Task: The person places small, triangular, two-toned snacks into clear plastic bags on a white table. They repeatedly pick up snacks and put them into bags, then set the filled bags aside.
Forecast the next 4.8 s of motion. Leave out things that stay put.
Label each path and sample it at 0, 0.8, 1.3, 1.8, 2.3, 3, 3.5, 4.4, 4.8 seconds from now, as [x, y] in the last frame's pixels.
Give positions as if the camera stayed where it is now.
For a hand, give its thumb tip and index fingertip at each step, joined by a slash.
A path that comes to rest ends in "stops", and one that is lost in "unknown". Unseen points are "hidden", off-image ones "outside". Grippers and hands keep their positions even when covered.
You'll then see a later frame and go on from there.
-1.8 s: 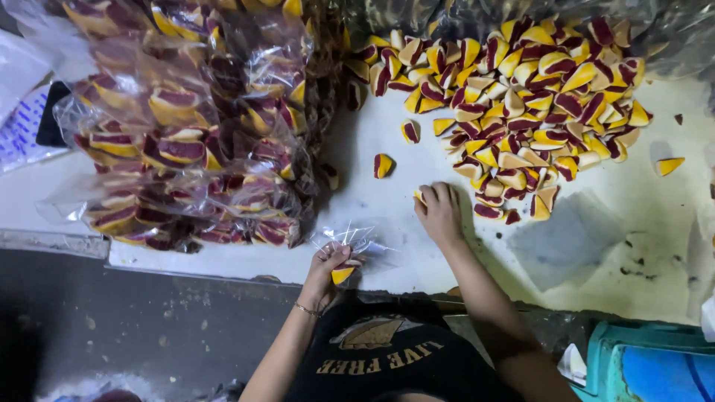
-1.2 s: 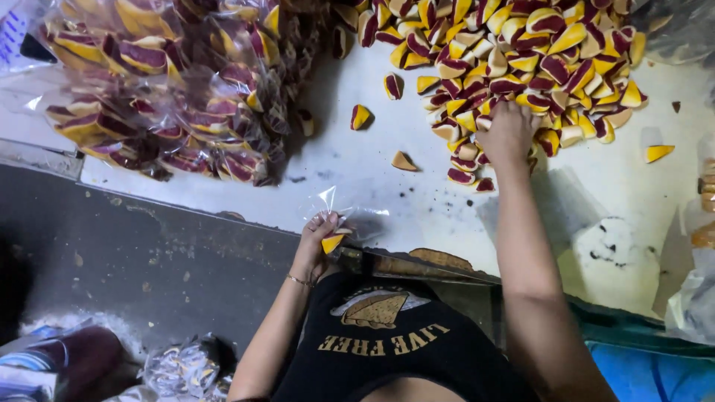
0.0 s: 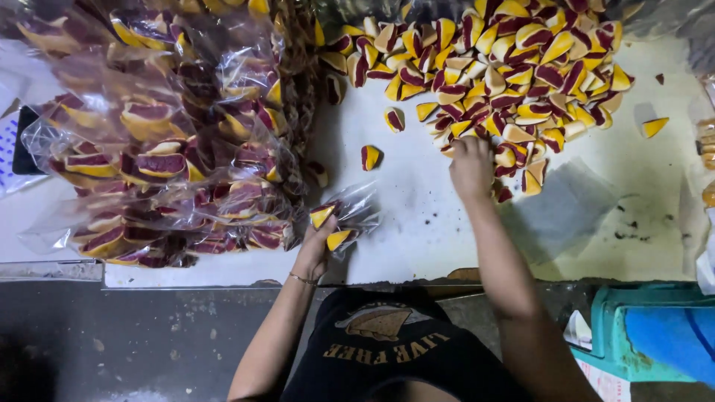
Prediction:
clear plastic snack bag: [346, 214] [370, 243] [405, 239] [357, 219] [216, 14] [211, 28] [208, 38] stops
clear plastic snack bag: hidden hidden hidden hidden hidden [554, 238] [545, 234] [372, 238] [370, 249]
yellow and purple triangular snack: [322, 216] [347, 252] [389, 244] [326, 223] hidden hidden hidden hidden hidden
yellow and purple triangular snack: [450, 151] [421, 177] [431, 236] hidden hidden hidden hidden hidden hidden
yellow and purple triangular snack: hidden hidden hidden hidden hidden hidden hidden [451, 133] [423, 157]
left hand: [338, 212]/[334, 217] [362, 247]/[358, 244] [413, 241]/[400, 236] [344, 219]/[340, 206] [321, 221]/[314, 196] [531, 250]/[530, 236] [549, 250]/[553, 238] [343, 239]/[348, 236] [347, 247]/[364, 244]
right hand: [449, 164]/[443, 147] [424, 182]/[424, 175] [434, 237]/[431, 214] [400, 226]/[440, 197] outside [569, 253]/[575, 237] [543, 193]/[542, 190] [459, 137]/[449, 127] [427, 163]/[425, 147]

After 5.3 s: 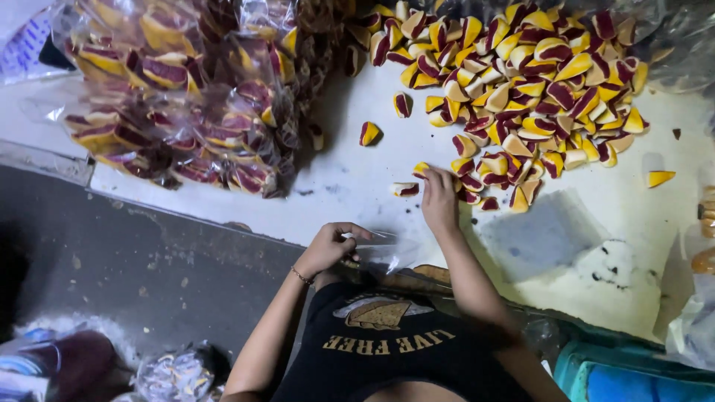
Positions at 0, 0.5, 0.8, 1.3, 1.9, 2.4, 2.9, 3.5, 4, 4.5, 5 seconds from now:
clear plastic snack bag: [383, 250] [383, 250] [371, 222] [350, 195] [330, 188] [346, 214] [340, 215] [344, 192] [380, 199] [362, 205] [339, 233]
yellow and purple triangular snack: [406, 189] [396, 205] [370, 223] [339, 212] [316, 214] [337, 243] [327, 244] [328, 213] [364, 224] [350, 226] [334, 262]
yellow and purple triangular snack: hidden hidden hidden hidden hidden [397, 194] [394, 193] [365, 186] [367, 190] [334, 201] [312, 236]
left hand: [354, 238]/[371, 232] [354, 244]/[370, 239] [380, 219]/[384, 211] [350, 182]/[344, 190] [321, 187]/[320, 189] [340, 214]/[338, 215] [326, 216]/[327, 216] [339, 189]/[342, 181] [385, 203]/[385, 190] [354, 196]/[353, 197] [326, 232]/[330, 224]
right hand: [423, 179]/[424, 166] [399, 213]/[395, 202] [376, 227]/[368, 209] [341, 222]/[338, 209] [411, 139]/[418, 126] [430, 171]/[432, 151] [400, 205]/[407, 195] [362, 196]/[367, 174] [386, 194]/[378, 186] [430, 183]/[423, 159] [441, 157]/[438, 149]

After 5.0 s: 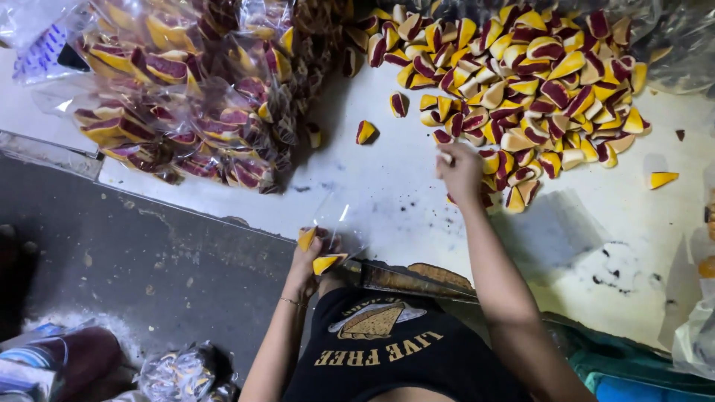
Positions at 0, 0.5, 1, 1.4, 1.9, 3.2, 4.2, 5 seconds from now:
clear plastic snack bag: [333, 234] [327, 218] [325, 200] [334, 214] [349, 225] [289, 76] hidden outside
clear plastic snack bag: hidden hidden hidden hidden hidden hidden [521, 266] [340, 222]
yellow and purple triangular snack: [327, 264] [314, 242] [304, 220] [317, 236] [338, 253] hidden hidden hidden
yellow and purple triangular snack: [307, 238] [301, 215] [298, 192] [306, 209] [321, 224] hidden hidden hidden
tan and purple triangular snack: [444, 156] [404, 178] [404, 178] [404, 178] [403, 175] hidden hidden hidden
yellow and purple triangular snack: hidden hidden [438, 136] [430, 155] hidden hidden hidden hidden
left hand: [320, 233]/[326, 227] [309, 212]/[319, 212] [307, 186]/[316, 192] [317, 204]/[326, 208] [330, 224]/[342, 216] [279, 151]/[274, 124] [505, 260]/[506, 254] [315, 216]/[326, 208]
right hand: [436, 162]/[432, 153] [439, 147]/[443, 138] [422, 157]/[430, 145] [420, 163]/[432, 166] [402, 181]/[402, 170] [295, 46]/[286, 55] [539, 284]/[554, 268] [384, 162]/[379, 154]

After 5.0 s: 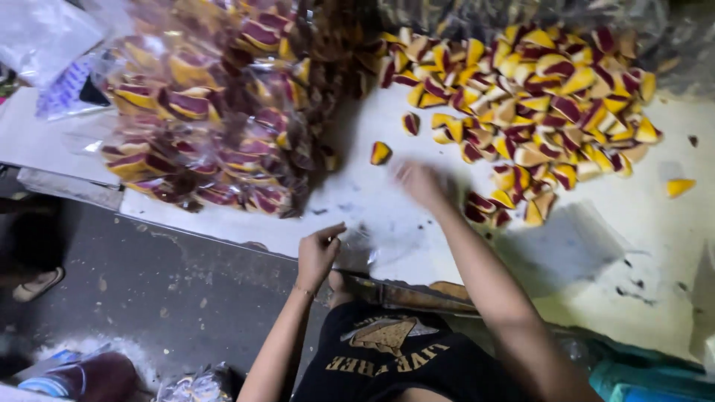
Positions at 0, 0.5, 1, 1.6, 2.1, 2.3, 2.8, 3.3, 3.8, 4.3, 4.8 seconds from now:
clear plastic snack bag: [363, 243] [331, 233] [355, 228] [393, 230] [424, 231] [415, 237] [357, 194] [331, 212] [351, 232] [376, 253] [323, 245]
yellow and purple triangular snack: [381, 153] [381, 153] [381, 153] [400, 197] [416, 234] [404, 246] [340, 212] [316, 236] [336, 255] [370, 270] [316, 269]
yellow and purple triangular snack: [410, 124] [422, 137] [436, 151] hidden hidden hidden hidden hidden hidden hidden hidden
yellow and purple triangular snack: hidden hidden hidden hidden hidden hidden hidden [403, 161] [400, 175] [383, 244] [300, 242]
left hand: [338, 239]/[348, 230] [308, 230]/[325, 222] [335, 223]/[350, 215] [422, 249]/[429, 244] [416, 208]/[429, 221] [413, 212]/[415, 222] [350, 192]/[355, 193] [320, 205]/[320, 213] [332, 222]/[335, 228] [369, 237]/[368, 233] [315, 236]/[319, 238]
right hand: [403, 181]/[398, 173] [387, 163]/[392, 152] [413, 149]/[422, 142] [400, 245]/[394, 236] [428, 248]/[422, 225] [415, 259]/[410, 241] [414, 157]/[420, 149] [395, 181]/[390, 176] [414, 160]/[419, 147] [392, 249]/[388, 233] [354, 98]/[350, 88]

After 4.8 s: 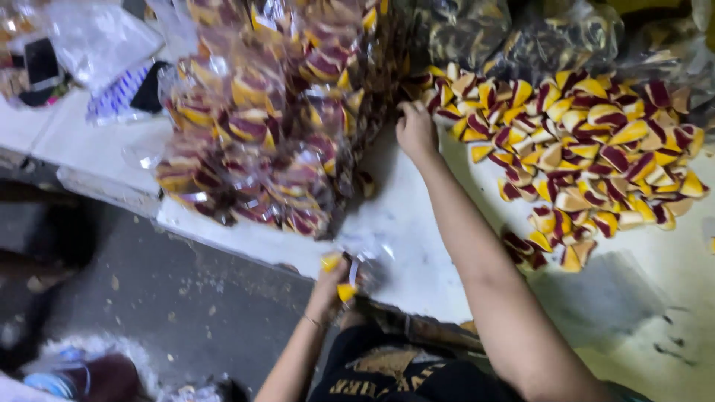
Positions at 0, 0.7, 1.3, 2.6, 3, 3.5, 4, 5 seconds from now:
clear plastic snack bag: [355, 268] [370, 252] [383, 249] [322, 81] [320, 80] hidden hidden [313, 93]
clear plastic snack bag: hidden hidden hidden hidden hidden hidden [577, 305] [383, 268]
yellow and purple triangular snack: [346, 291] [353, 273] [375, 276] hidden hidden hidden hidden hidden
yellow and purple triangular snack: [331, 262] [351, 242] [357, 245] hidden hidden hidden hidden hidden
tan and purple triangular snack: [404, 108] [434, 185] [459, 179] hidden hidden hidden hidden hidden
left hand: [349, 258]/[350, 260] [368, 237]/[361, 240] [375, 240]/[377, 240] [360, 215]/[356, 187] [384, 217]/[384, 199] [550, 319]/[549, 315] [577, 292]/[575, 284] [353, 247]/[370, 243]
right hand: [398, 124]/[395, 115] [475, 152]/[474, 144] [453, 187]/[470, 172] [349, 68]/[340, 74] [317, 73]/[317, 64] [560, 286]/[564, 271] [585, 285]/[588, 280] [472, 189]/[475, 178]

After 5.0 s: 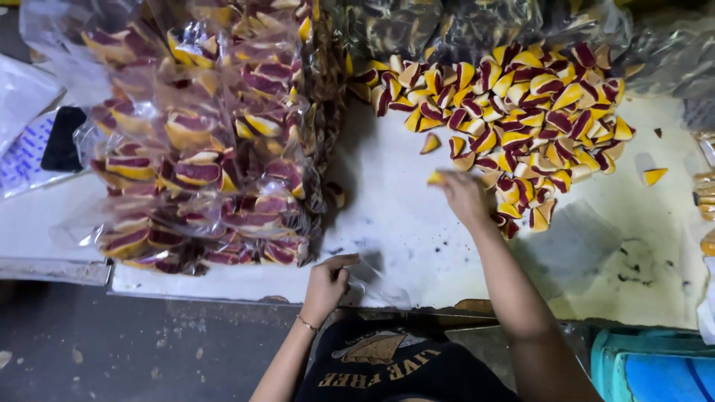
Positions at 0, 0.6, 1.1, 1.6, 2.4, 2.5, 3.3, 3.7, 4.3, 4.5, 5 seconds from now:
clear plastic snack bag: [377, 284] [408, 285] [444, 279] [451, 294] [366, 257] [368, 250] [418, 262] [416, 260] [359, 266] [362, 252] [378, 253]
yellow and purple triangular snack: [438, 179] [461, 170] [455, 232] [449, 309] [357, 275] [357, 270] [404, 288] [404, 284] [350, 291] [351, 279] [372, 279]
yellow and purple triangular snack: hidden hidden hidden hidden [437, 183] [437, 185] [473, 222] [386, 259] [335, 266] [336, 251] [355, 253]
yellow and purple triangular snack: [430, 143] [430, 143] [430, 143] [430, 143] [430, 143] [430, 143] [430, 143] [430, 143] [423, 189] [422, 188] [442, 184]
left hand: [342, 270]/[358, 262] [380, 271]/[389, 263] [454, 260]/[453, 246] [442, 276]/[441, 277] [357, 245]/[355, 251] [360, 243]/[358, 250] [403, 259]/[399, 255] [410, 258]/[400, 252] [353, 258]/[344, 256] [356, 250]/[349, 245] [374, 248]/[366, 237]
right hand: [441, 182]/[442, 171] [460, 176]/[455, 164] [457, 277]/[449, 270] [465, 324]/[459, 308] [434, 193]/[435, 175] [435, 197]/[434, 176] [470, 233]/[476, 219] [429, 233]/[427, 222] [426, 179]/[432, 174] [444, 151]/[452, 145] [431, 187]/[447, 177]

